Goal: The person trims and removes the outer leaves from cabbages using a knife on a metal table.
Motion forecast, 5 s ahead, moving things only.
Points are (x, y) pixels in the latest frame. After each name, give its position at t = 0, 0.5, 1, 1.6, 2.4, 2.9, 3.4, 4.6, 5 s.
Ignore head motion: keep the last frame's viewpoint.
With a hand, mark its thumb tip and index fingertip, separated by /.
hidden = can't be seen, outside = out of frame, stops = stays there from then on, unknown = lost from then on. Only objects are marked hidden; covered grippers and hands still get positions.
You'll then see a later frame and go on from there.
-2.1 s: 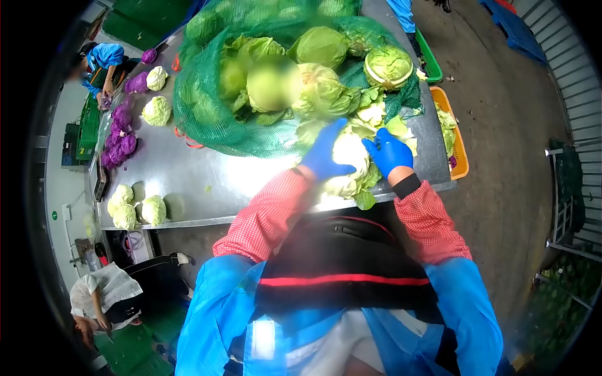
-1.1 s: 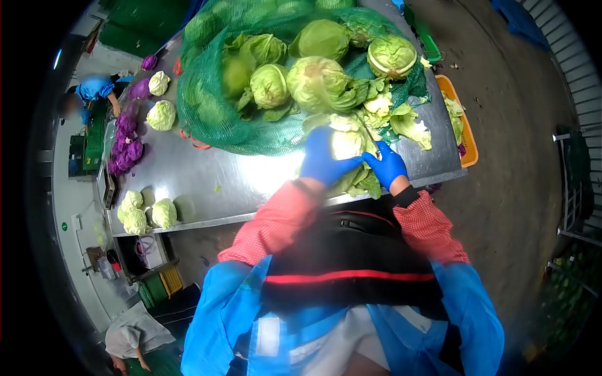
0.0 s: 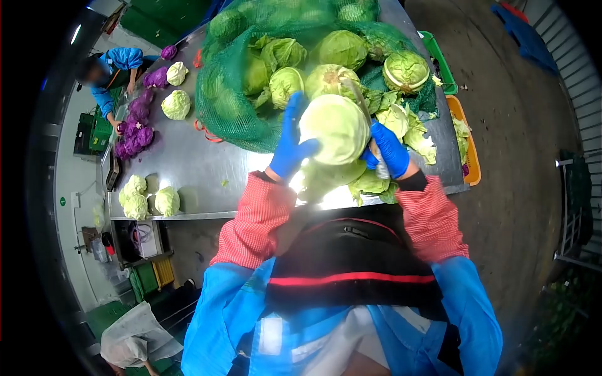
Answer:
pale green cabbage: (334, 129) (336, 151) (338, 141) (335, 157) (335, 133) (327, 141) (327, 133) (357, 148) (353, 156)
knife: (367, 118) (359, 129) (353, 139) (365, 139) (388, 139) (409, 129) (394, 141) (371, 151) (371, 145)
left hand: (316, 137)/(301, 96) (348, 171)/(322, 128) (350, 148)/(325, 120) (335, 163)/(317, 122) (299, 129)/(337, 129) (289, 132)/(330, 125) (290, 129)/(330, 119) (367, 156)/(345, 126) (361, 166)/(342, 128)
right hand: (371, 130)/(358, 123) (361, 155)/(363, 155) (368, 149)/(370, 149) (388, 130)/(392, 125) (366, 143)/(383, 116) (400, 142)/(397, 132) (380, 138)/(385, 133) (385, 165)/(386, 166) (371, 145)/(383, 141)

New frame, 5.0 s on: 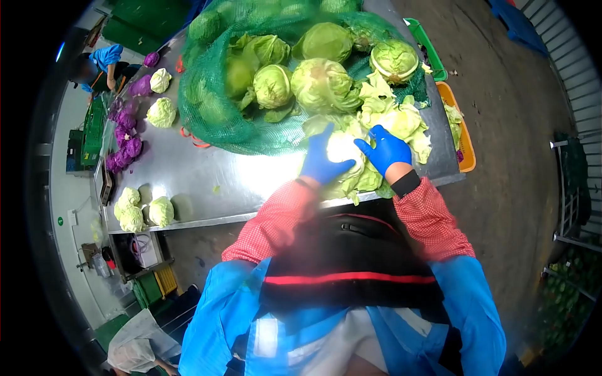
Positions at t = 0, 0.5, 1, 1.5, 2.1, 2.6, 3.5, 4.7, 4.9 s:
pale green cabbage: (344, 153) (333, 142) (317, 135) (322, 144) (320, 146) (317, 145) (328, 158) (319, 147) (317, 149)
knife: (362, 140) (363, 131) (391, 109) (345, 125) (412, 113) (385, 114) (343, 141) (327, 143) (330, 141)
left hand: (353, 162)/(331, 124) (339, 157)/(311, 116) (282, 131)/(315, 121) (308, 143)/(302, 121) (298, 154)/(306, 120) (283, 141)/(314, 129) (335, 174)/(313, 132) (331, 154)/(296, 131) (331, 162)/(297, 133)
right hand: (362, 141)/(374, 135) (347, 142)/(369, 122) (379, 128)/(389, 117) (336, 150)/(351, 121) (394, 127)/(404, 121) (380, 141)/(377, 127) (352, 159)/(347, 148) (346, 149)/(345, 149) (336, 142)/(344, 141)

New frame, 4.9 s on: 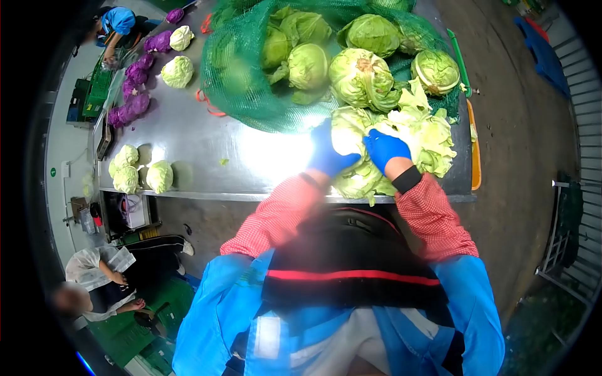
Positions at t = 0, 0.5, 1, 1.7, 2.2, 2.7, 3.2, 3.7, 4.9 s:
pale green cabbage: (346, 143) (332, 153) (342, 141) (348, 157) (348, 131) (356, 152) (348, 149) (350, 153) (363, 143)
knife: (361, 137) (372, 135) (384, 133) (369, 140) (399, 144) (388, 173) (362, 153) hidden (393, 139)
left hand: (358, 159)/(328, 121) (341, 165)/(317, 123) (353, 157)/(325, 114) (351, 151)/(338, 130) (310, 123)/(357, 127) (349, 184)/(341, 117) (359, 154)/(336, 125) (358, 160)/(333, 126) (366, 154)/(353, 112)
right hand: (367, 140)/(374, 140) (369, 140)/(378, 134) (366, 152)/(385, 129) (384, 149)/(388, 147) (374, 153)/(402, 106) (386, 134)/(360, 144) (378, 170)/(379, 170) (378, 141)/(384, 141) (384, 150)/(396, 130)

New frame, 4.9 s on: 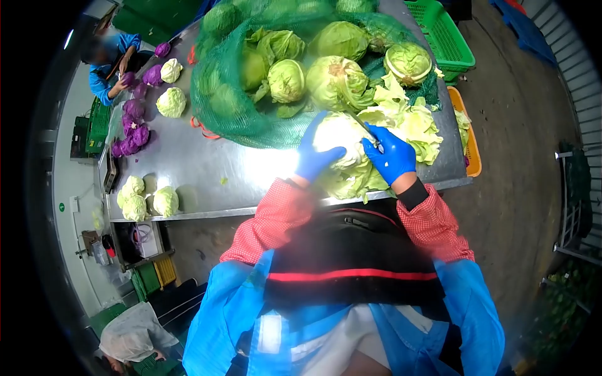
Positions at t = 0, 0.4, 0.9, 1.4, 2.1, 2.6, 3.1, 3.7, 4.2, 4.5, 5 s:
pale green cabbage: (340, 141) (321, 129) (328, 149) (331, 149) (326, 151) (318, 142) (328, 152) (329, 142) (327, 140) stops
knife: (368, 133) (401, 105) (361, 152) hidden hidden (351, 133) (336, 137) (359, 132) (371, 135) (377, 137) (365, 133)
left hand: (344, 150)/(328, 115) (299, 129)/(322, 115) (312, 136)/(320, 133) (345, 160)/(315, 129) (338, 159)/(309, 131) (332, 160)/(292, 115) (336, 154)/(314, 127) (320, 140)/(313, 126) (302, 134)/(327, 128) (290, 134)/(321, 126) (306, 131)/(335, 129)
right hand: (361, 144)/(370, 124) (398, 121)/(404, 111) (349, 155)/(347, 133) (354, 154)/(354, 152) (344, 149)/(356, 142) (333, 142)/(352, 116) (352, 147)/(356, 143) (363, 141)/(366, 134) (348, 143)/(360, 115) (367, 137)/(368, 125) (346, 148)/(356, 107)

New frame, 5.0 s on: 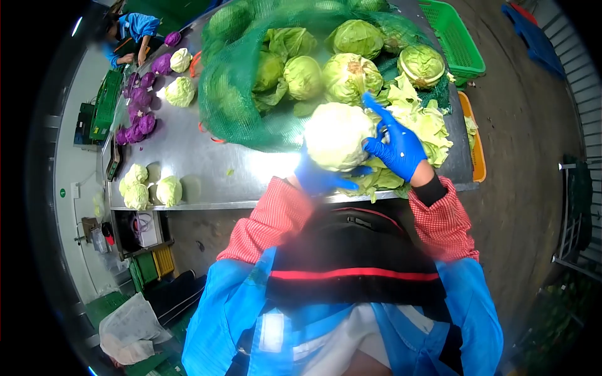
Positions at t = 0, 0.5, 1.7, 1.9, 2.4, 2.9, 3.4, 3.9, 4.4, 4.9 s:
pale green cabbage: (339, 136) (333, 137) (172, 180) (169, 175) (160, 183) stops
green cabbage with split leaves: (421, 66) (421, 66) (421, 66) (421, 66) (421, 66) (421, 66) (421, 66) (421, 66) (452, 84) (428, 126)
knife: (381, 132) (365, 141) hidden hidden hidden hidden hidden hidden (470, 111) (456, 117)
pile of loose cabbage leaves: (413, 131) (413, 131) (413, 131) (413, 131) (413, 131) (407, 140) (460, 121) (464, 128) stops
left hand: (321, 126)/(350, 126) (284, 132)/(334, 132) (182, 185)/(169, 165) (166, 168)/(159, 166) (174, 150)/(153, 145) (377, 136)/(363, 103) (485, 147)/(475, 115) (393, 49)/(388, 52) (451, 108)/(450, 68) (433, 141)/(411, 99)
right hand: (362, 145)/(373, 106) (367, 135)/(357, 143) (298, 165)/(296, 162) (285, 163)/(288, 162) (308, 179)/(314, 138) (370, 155)/(371, 147) (462, 143)/(457, 130) (451, 88)/(445, 84) (476, 79)/(455, 79) (443, 149)/(439, 139)

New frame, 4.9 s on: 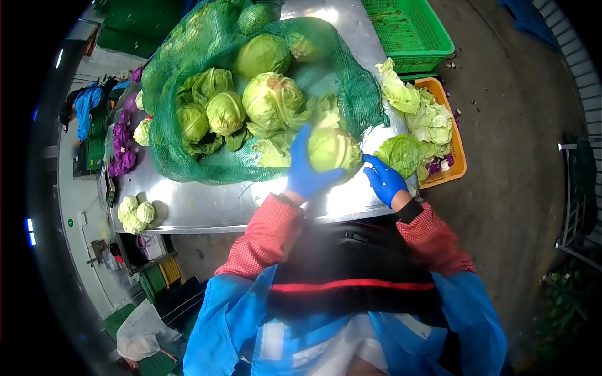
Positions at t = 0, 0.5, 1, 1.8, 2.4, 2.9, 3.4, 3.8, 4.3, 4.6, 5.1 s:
green cabbage with split leaves: (333, 153) (339, 146) (331, 173) (351, 176) (348, 174) (354, 161) (355, 152) (356, 161) (339, 188) (341, 169) (333, 161)
knife: (379, 131) (370, 137) (362, 142) hidden hidden hidden hidden hidden hidden hidden hidden
left hand: (340, 170)/(307, 127) (350, 162)/(321, 117) (340, 194)/(313, 149) (349, 182)/(337, 144) (348, 178)/(326, 147) (341, 168)/(319, 152) (360, 160)/(338, 124) (363, 174)/(340, 133) (343, 194)/(310, 155) (331, 162)/(318, 143) (328, 164)/(305, 144)
right hand: (368, 169)/(365, 157) (370, 152)/(368, 148) (370, 157)/(371, 154) (366, 181)/(377, 154) (357, 179)/(378, 143) (381, 164)/(402, 140) (387, 169)/(394, 168) (378, 153)/(388, 142) (385, 146)/(394, 139) (356, 174)/(381, 136) (354, 172)/(372, 145)

